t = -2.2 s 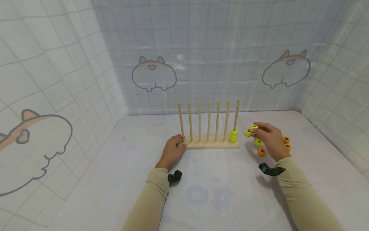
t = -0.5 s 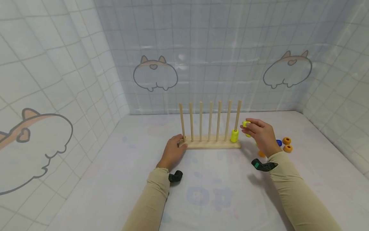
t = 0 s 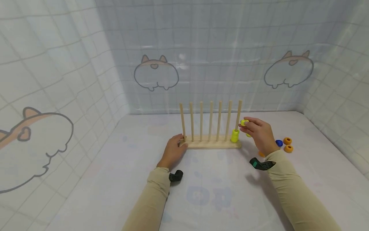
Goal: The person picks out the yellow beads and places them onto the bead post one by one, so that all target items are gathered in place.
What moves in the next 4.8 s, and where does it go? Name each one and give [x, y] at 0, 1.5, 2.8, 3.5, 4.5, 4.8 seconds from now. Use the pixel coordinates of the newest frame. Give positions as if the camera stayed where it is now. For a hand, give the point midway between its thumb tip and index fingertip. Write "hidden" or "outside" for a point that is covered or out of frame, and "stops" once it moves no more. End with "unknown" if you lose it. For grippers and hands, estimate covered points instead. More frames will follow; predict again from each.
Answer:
yellow bead: [244, 123] [244, 114] [244, 108] [245, 106] [245, 102] [245, 100]
right hand: [240, 120] [241, 112] [241, 105] [241, 103] [241, 99] [242, 98]

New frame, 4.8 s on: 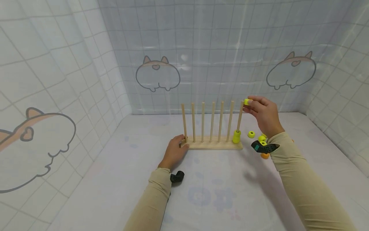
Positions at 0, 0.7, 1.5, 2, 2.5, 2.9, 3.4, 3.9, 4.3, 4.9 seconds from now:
yellow bead: [247, 101] [247, 98] [246, 97] [244, 98] [243, 98] [243, 99] [243, 99] [241, 103] [238, 129] [238, 129]
right hand: [244, 99] [244, 95] [242, 94] [241, 95] [239, 95] [239, 96] [239, 97] [238, 98] [241, 100] [253, 116]

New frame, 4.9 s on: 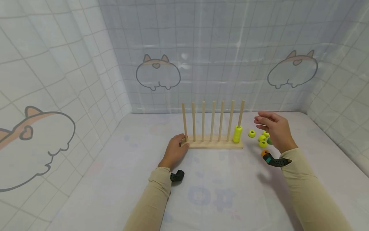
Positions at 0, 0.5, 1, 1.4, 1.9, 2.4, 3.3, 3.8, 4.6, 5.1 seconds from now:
right hand: [254, 115] [262, 126] [265, 132] [265, 135] [264, 138] [264, 140] [261, 143] stops

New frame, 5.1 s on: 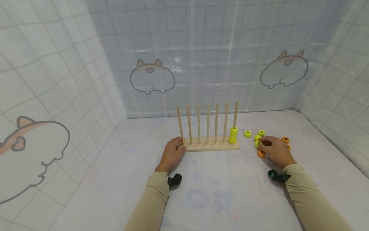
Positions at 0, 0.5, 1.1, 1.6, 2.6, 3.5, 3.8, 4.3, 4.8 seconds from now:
yellow bead: [258, 144] [258, 144] [260, 140] [259, 139] [259, 138] [259, 136] [258, 135] [257, 133] [254, 132]
right hand: [256, 144] [256, 144] [258, 140] [258, 138] [256, 137] [255, 134] [253, 134] [252, 132] [249, 131]

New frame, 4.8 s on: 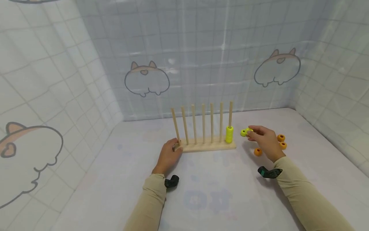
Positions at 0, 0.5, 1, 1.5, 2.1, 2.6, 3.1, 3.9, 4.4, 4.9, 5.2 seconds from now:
yellow bead: [249, 131] [247, 126] [243, 121] [242, 117] [241, 112] [239, 107] [238, 103] [236, 99] [236, 98] stops
right hand: [244, 130] [242, 124] [239, 120] [238, 115] [237, 110] [235, 105] [234, 101] [233, 97] [232, 96] [230, 95] [229, 96]

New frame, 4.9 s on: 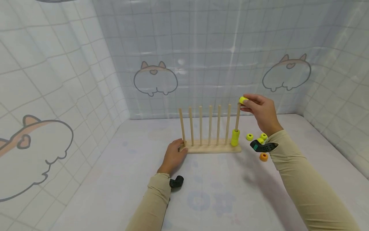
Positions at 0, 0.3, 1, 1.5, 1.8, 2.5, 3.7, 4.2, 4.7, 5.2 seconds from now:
yellow bead: [243, 101] [242, 101] [240, 101] [240, 102] [239, 102] [238, 113] [236, 128] stops
right hand: [239, 98] [237, 99] [236, 99] [235, 100] [235, 100] [236, 101] [252, 121] [258, 127] [259, 130] [259, 133]

